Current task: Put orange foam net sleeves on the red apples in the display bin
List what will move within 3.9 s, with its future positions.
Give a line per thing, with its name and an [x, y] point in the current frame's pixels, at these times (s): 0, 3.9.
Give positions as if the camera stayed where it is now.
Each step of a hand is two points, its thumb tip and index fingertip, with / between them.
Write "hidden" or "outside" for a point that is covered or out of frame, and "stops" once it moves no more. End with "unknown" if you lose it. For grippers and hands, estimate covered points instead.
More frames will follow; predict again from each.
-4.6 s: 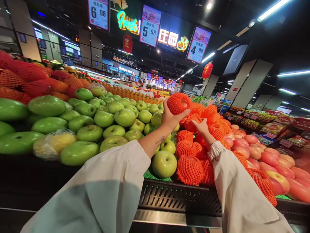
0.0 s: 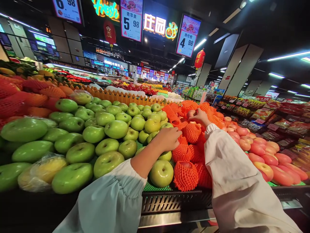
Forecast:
left hand: [177, 138]/[179, 136] [177, 126]/[173, 106]
right hand: [189, 119]/[194, 113] [188, 119]/[188, 119]

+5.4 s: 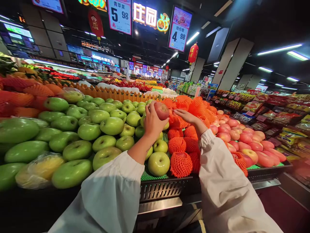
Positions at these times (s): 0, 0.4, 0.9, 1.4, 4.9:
red apple: [161, 111] [158, 109] [158, 109] [157, 107] [170, 116]
orange foam net sleeve: hidden hidden [181, 123] [178, 102] [182, 116]
left hand: [167, 119]/[157, 103] [164, 117]/[154, 101] [163, 118]/[152, 102] [159, 103]/[158, 106] [178, 119]/[170, 109]
right hand: [172, 113]/[171, 112] [170, 120]/[168, 119] [174, 118]/[175, 117] [190, 106]/[183, 103] unknown

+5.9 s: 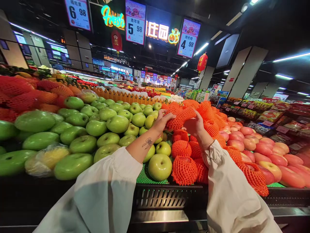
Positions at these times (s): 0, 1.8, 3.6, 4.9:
left hand: [176, 115]/[169, 112] [175, 108]/[167, 110] [173, 104]/[167, 109] [170, 110]/[167, 112]
right hand: [192, 109]/[181, 115] [178, 118]/[174, 114] [183, 116]/[177, 116] [178, 117]/[175, 116]

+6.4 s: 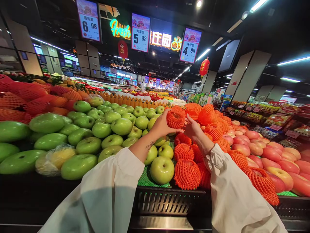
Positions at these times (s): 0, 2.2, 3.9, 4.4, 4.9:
red apple: [176, 118] [178, 123] hidden hidden [166, 112]
orange foam net sleeve: [176, 118] [178, 123] hidden hidden [168, 112]
red apple in orange foam net: hidden hidden [214, 119] [184, 131] [183, 135]
left hand: [180, 131]/[174, 111] [179, 137]/[177, 113] unknown

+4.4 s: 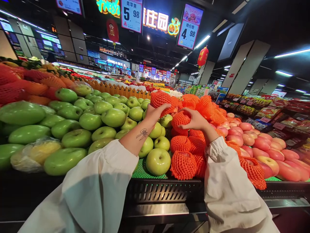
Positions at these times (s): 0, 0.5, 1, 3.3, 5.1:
red apple: hidden [162, 102] [175, 113] [195, 127] [195, 127]
orange foam net sleeve: hidden [164, 102] [176, 113] [196, 128] [196, 128]
right hand: [178, 126]/[178, 112] [189, 125]/[192, 117] [182, 120]/[180, 104] unknown

